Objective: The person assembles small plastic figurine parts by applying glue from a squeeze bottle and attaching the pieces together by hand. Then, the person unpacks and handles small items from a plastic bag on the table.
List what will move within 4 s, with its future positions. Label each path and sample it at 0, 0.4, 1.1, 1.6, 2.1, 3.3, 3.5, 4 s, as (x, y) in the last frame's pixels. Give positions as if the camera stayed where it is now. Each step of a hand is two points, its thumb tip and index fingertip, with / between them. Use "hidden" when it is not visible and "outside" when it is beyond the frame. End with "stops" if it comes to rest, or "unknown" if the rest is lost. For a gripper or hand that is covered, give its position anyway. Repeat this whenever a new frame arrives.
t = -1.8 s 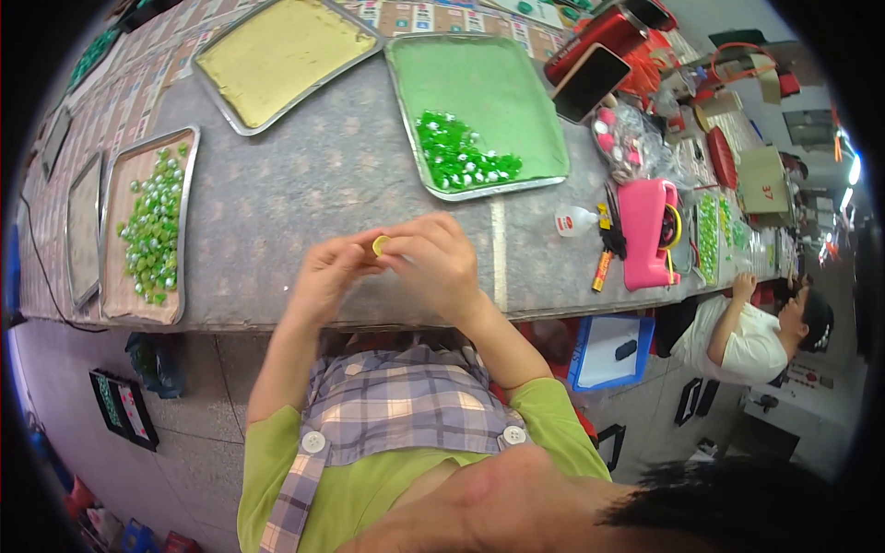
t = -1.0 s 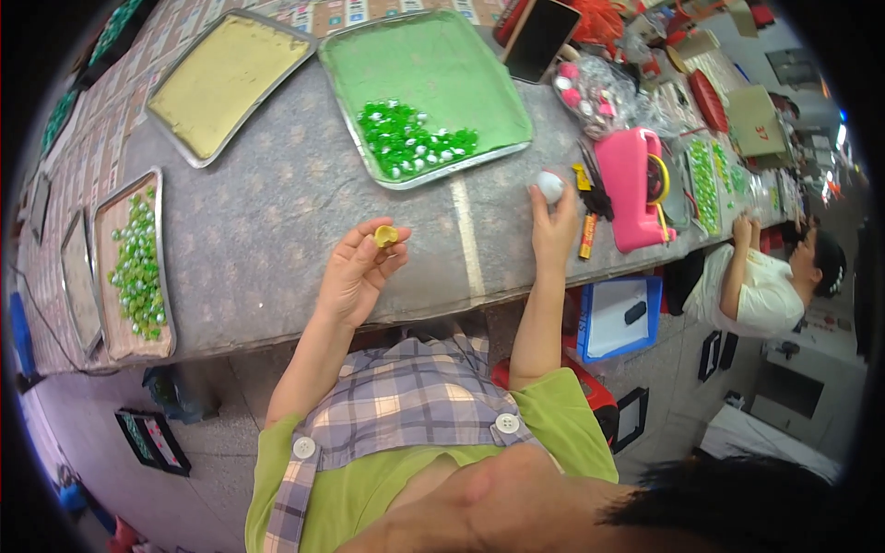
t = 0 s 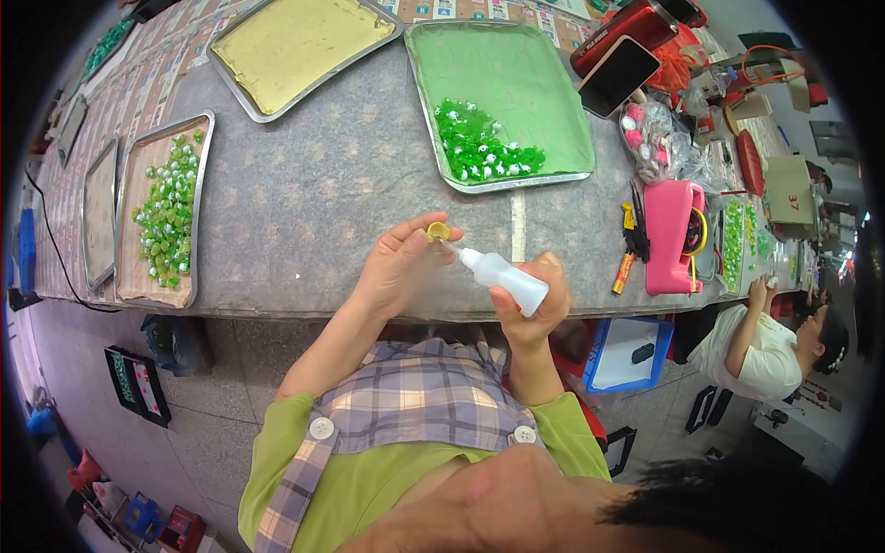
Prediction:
white glue squeeze bottle: (506, 279) (519, 280) (571, 261) (596, 202) stops
small green and white figurine part: hidden hidden hidden hidden (498, 125) (439, 227) (437, 232) (429, 235)
left hand: (421, 232)/(444, 215) (426, 231)/(445, 216) (418, 225)/(437, 214) (411, 221)/(432, 212) (407, 218)/(429, 210) (423, 231)/(433, 213) (428, 240)/(433, 215) (420, 238)/(431, 217)
right hand: (482, 286)/(522, 268) (497, 282)/(533, 270) (558, 265)/(576, 257) (588, 205)/(602, 192) (511, 124)/(510, 122) (452, 244)/(450, 229) (449, 253)/(444, 236) (444, 254)/(453, 223)

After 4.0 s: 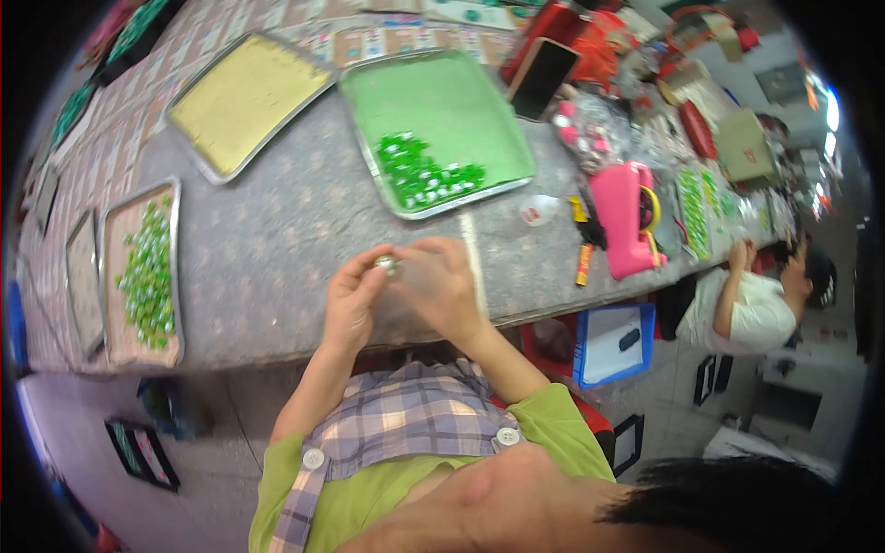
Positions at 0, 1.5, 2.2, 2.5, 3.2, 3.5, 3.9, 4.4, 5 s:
clear plastic bag of pink and white round items: (588, 131) (578, 128) (580, 128) (579, 129) (647, 44) (497, 151) (301, 256) (321, 236) (321, 238)
left hand: (382, 269)/(389, 248) (123, 287)/(115, 288) (99, 283)/(95, 279) unknown
right hand: (406, 280)/(408, 250) (604, 126)/(610, 123) (617, 103)/(611, 103) (595, 107)/(601, 99) (723, 9)/outside (606, 31)/(596, 11) (292, 197)/(289, 204) (291, 212)/(281, 213) (296, 214)/(284, 216)

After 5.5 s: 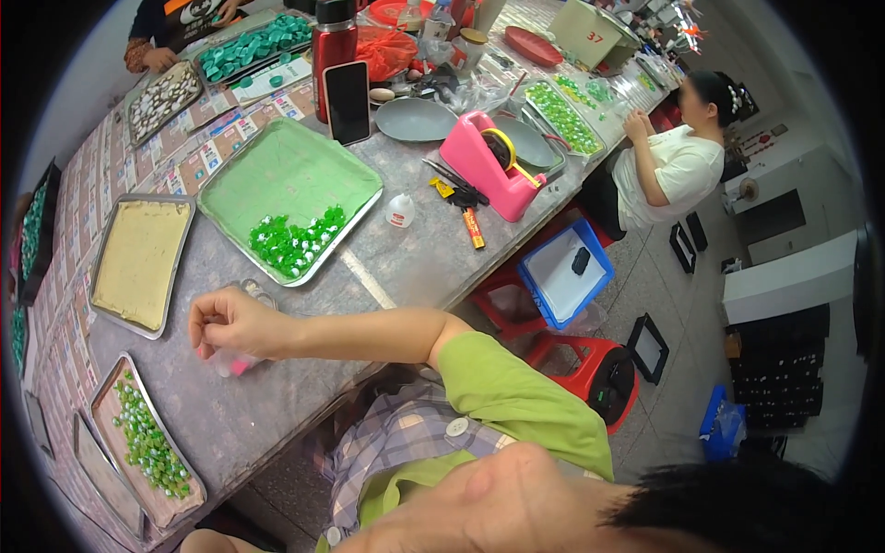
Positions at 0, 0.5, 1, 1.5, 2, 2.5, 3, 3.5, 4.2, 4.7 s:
clear plastic bag of pink and white round items: (242, 344) (249, 340) (245, 356) (254, 367) (248, 358) (251, 355) (257, 356) (257, 352) (257, 347) (261, 335)
right hand: (209, 336)/(202, 342) (214, 346)/(207, 348) (212, 335)/(202, 329) (210, 373)/(203, 366) (217, 332)/(216, 319) (231, 322)/(218, 311) (231, 340)/(217, 332) (245, 313)/(245, 305) (250, 303)/(256, 309) (262, 333)/(249, 299)

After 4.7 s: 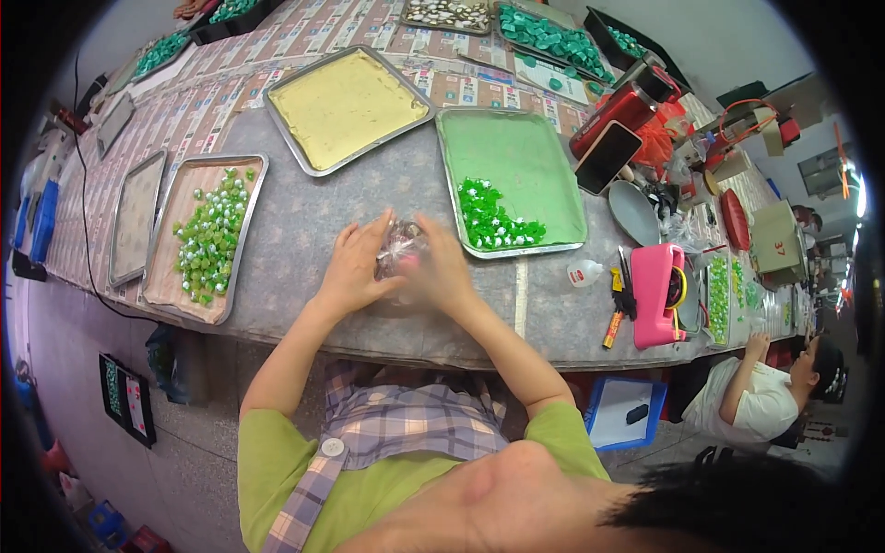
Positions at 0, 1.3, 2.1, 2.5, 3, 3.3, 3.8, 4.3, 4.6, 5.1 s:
clear plastic bag of pink and white round items: (402, 257) (388, 267) (393, 272) (395, 272) (405, 265) (407, 268) (411, 269) (379, 256) (382, 259) (375, 225)
left hand: (400, 277)/(392, 221) (362, 231)/(370, 233) (387, 237)/(394, 236) (396, 245)/(406, 236) (404, 245)/(413, 230) (407, 245)/(414, 229) (397, 244)/(393, 233) (369, 260)/(364, 258) (372, 246)/(370, 224) (360, 214)/(355, 202)
right hand: (404, 257)/(418, 224) (395, 254)/(403, 247) (403, 239)/(395, 226) (426, 235)/(423, 231) (445, 252)/(438, 239) (421, 224)/(406, 218) (409, 236)/(405, 237) (397, 237)/(400, 232) (388, 242)/(389, 226) (538, 362)/(544, 357)

